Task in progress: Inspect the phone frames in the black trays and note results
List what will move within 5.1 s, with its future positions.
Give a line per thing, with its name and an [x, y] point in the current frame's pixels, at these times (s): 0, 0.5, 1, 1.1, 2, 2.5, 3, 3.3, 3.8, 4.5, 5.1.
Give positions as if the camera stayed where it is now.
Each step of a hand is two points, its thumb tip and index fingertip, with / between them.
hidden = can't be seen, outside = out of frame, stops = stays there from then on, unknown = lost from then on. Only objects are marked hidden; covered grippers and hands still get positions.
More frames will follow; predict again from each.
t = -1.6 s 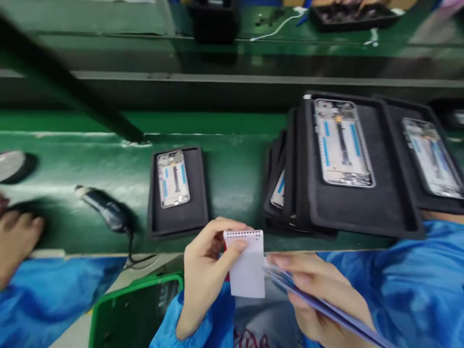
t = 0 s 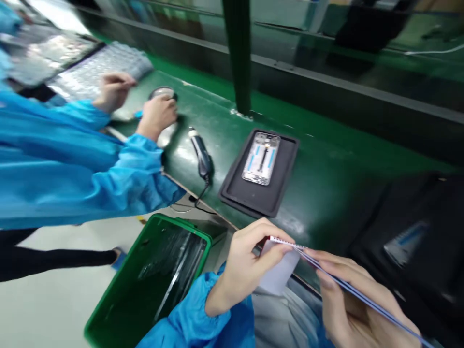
blue tweezers: [359, 296] [289, 167] [286, 168] [286, 167] [310, 180] [293, 195] hidden hidden outside [453, 322] [404, 285]
white sticker sheet: [280, 266] [243, 208] [243, 209] [243, 208] [234, 202] [289, 239] outside outside [352, 314] [296, 263] [281, 251]
black tray with phone frame: [261, 173] [261, 173] [261, 173] [261, 173] [260, 175] [259, 167] outside outside stops
left hand: [294, 239]/[292, 246] [243, 192]/[250, 194] [242, 191]/[250, 195] [242, 191]/[250, 195] [233, 184]/[237, 188] [352, 230]/[343, 209] outside unknown
right hand: [310, 265]/[308, 263] [265, 167]/[270, 174] [266, 173]/[265, 176] [266, 173]/[265, 176] [284, 175]/[281, 174] [269, 189]/[285, 176] unknown

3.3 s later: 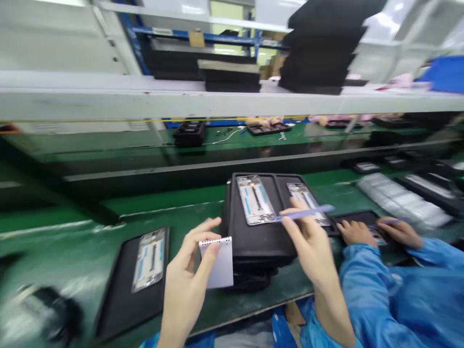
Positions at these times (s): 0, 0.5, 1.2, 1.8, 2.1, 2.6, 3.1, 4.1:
blue tweezers: [303, 214] [207, 269] [181, 278] [173, 278] [165, 279] [163, 277] [162, 277] [156, 251]
white sticker sheet: [218, 262] [165, 318] [140, 321] [132, 323] [128, 324] [126, 325] [124, 326] [139, 310]
left hand: [217, 237]/[218, 241] [162, 278]/[165, 277] [144, 289]/[150, 290] [137, 290]/[144, 290] [133, 292]/[139, 292] [131, 293]/[138, 292] [129, 295]/[137, 293] [136, 304]/[148, 300]
right hand: [285, 216]/[282, 215] [183, 278]/[171, 276] [161, 286]/[142, 291] [155, 286]/[136, 292] [148, 287]/[129, 293] [149, 287]/[129, 293] [149, 287]/[126, 293] [138, 266]/[148, 268]

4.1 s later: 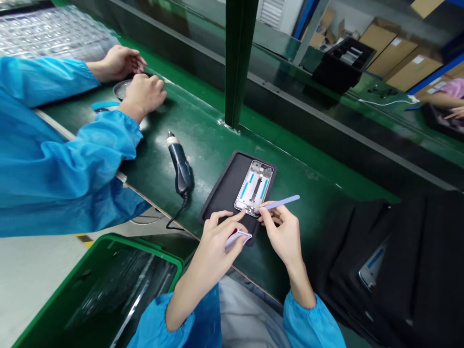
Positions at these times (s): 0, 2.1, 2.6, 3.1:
black tray with phone frame: [239, 195] hidden outside outside

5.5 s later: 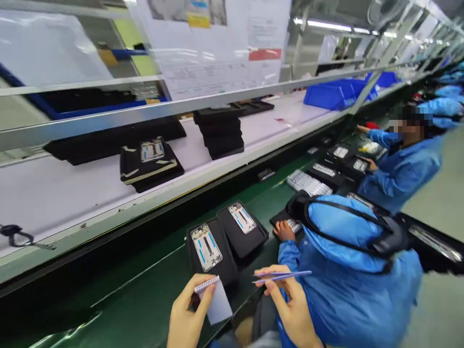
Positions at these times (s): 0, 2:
white sticker sheet: [215, 300] outside
left hand: [216, 282]/[214, 285] outside

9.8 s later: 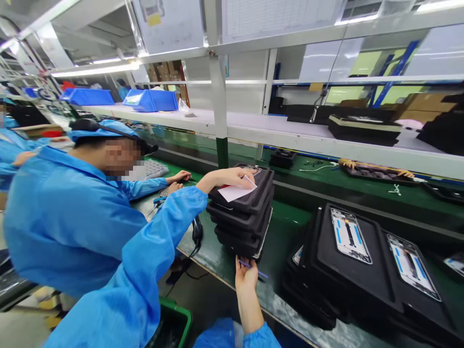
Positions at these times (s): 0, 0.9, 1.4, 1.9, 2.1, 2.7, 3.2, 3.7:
blue tweezers: [252, 269] [249, 264] [280, 287] [269, 208] [276, 177] [295, 108] [313, 85] [304, 92]
white sticker sheet: [236, 190] [221, 179] [206, 166] [203, 192] [218, 184] [231, 150] [245, 127] [242, 133]
stack of black trays with phone frames: [243, 211] [228, 197] [229, 190] stops
left hand: [252, 189]/[251, 188] [239, 178]/[236, 176] [218, 150]/[215, 155] [212, 170]/[208, 179] [227, 166]/[222, 178] [249, 143]/[251, 148] [258, 130]/[263, 125] [253, 136]/[258, 131]
right hand: [247, 240]/[240, 239] [244, 247]/[234, 248] [272, 267]/[259, 283] [257, 204]/[256, 209] [258, 176]/[255, 187] [268, 113]/[270, 124] [280, 114]/[276, 91] [274, 121]/[267, 97]

